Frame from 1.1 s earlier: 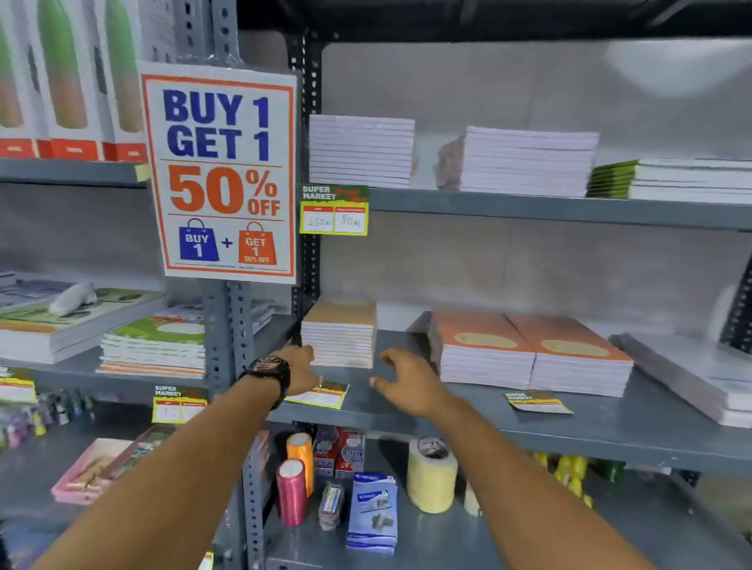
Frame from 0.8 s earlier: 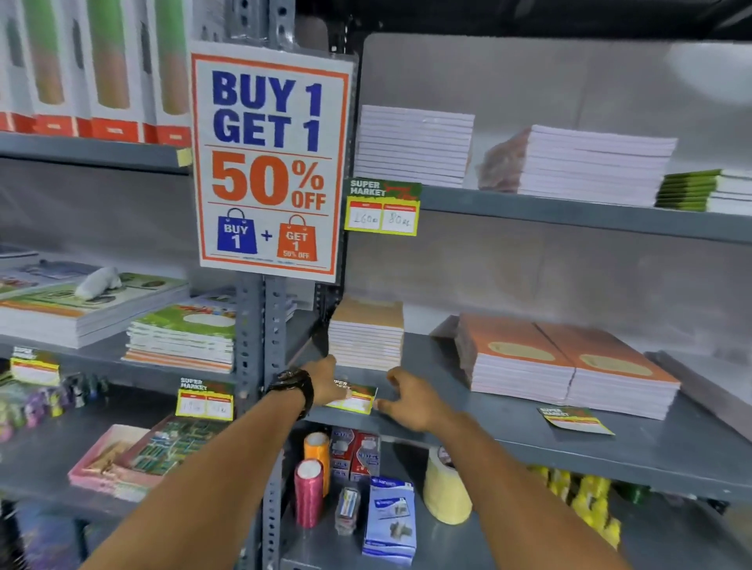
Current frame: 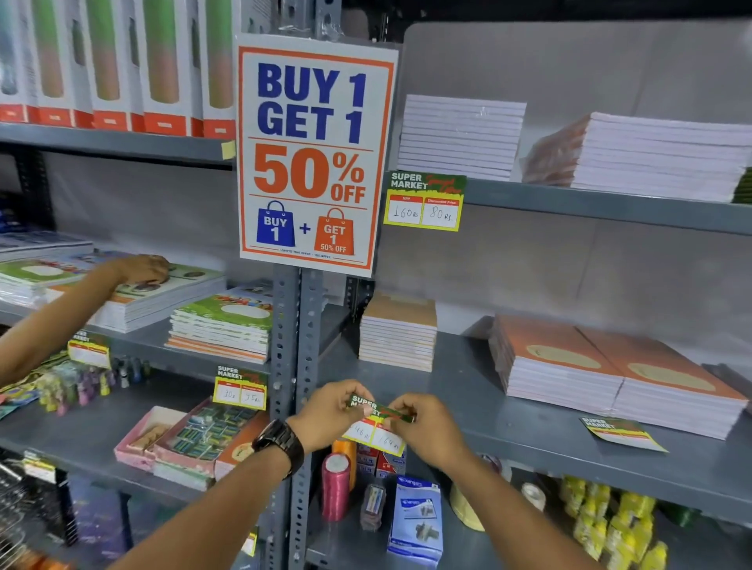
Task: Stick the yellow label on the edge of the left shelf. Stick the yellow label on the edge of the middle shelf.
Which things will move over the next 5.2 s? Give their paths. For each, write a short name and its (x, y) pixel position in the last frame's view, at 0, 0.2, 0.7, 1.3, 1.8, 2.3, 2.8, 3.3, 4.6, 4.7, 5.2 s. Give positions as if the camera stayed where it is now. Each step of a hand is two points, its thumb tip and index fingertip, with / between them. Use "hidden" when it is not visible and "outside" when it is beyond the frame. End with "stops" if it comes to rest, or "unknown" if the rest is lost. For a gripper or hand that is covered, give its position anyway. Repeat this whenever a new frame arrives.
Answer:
yellow price label: (623, 434) (623, 434) (623, 434) (623, 434) (623, 434) (623, 434) (622, 433) (613, 430) (650, 496) stops
left hand: (369, 410)/(371, 406) (374, 421)/(368, 416) (375, 419)/(366, 417) (361, 401)/(359, 396) (345, 405)/(351, 407) (380, 396)/(365, 410) (573, 421)/(552, 425) (617, 434)/(601, 409) (653, 484)/(643, 466) (650, 486)/(640, 467) (636, 477)/(623, 467)
right hand: (387, 423)/(384, 419) (388, 422)/(383, 420) (389, 419)/(391, 417) (377, 411)/(398, 404) (395, 417)/(399, 406) (416, 407)/(420, 396) (642, 429)/(641, 423) (644, 442)/(647, 421) (673, 503)/(671, 494) (674, 504)/(673, 497) (672, 498)/(692, 484)

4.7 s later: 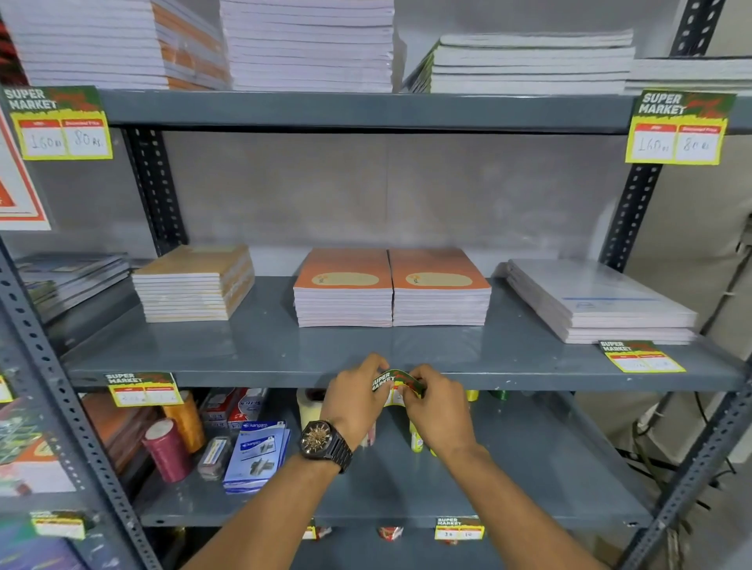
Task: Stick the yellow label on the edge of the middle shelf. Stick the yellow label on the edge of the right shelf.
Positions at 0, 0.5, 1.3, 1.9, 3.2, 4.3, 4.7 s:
yellow price label: (640, 357) (640, 357) (640, 357) (640, 357) (646, 357) (659, 393) (660, 393)
left hand: (388, 380)/(383, 366) (377, 376)/(373, 370) (357, 396)/(370, 365) (356, 396)/(364, 347) (630, 354)/(618, 334) (644, 381)/(638, 377) (644, 377)/(626, 367)
right hand: (407, 391)/(408, 385) (408, 386)/(423, 370) (409, 382)/(405, 362) (422, 398)/(409, 366) (651, 355)/(661, 340) (668, 384)/(661, 382) (665, 378)/(671, 372)

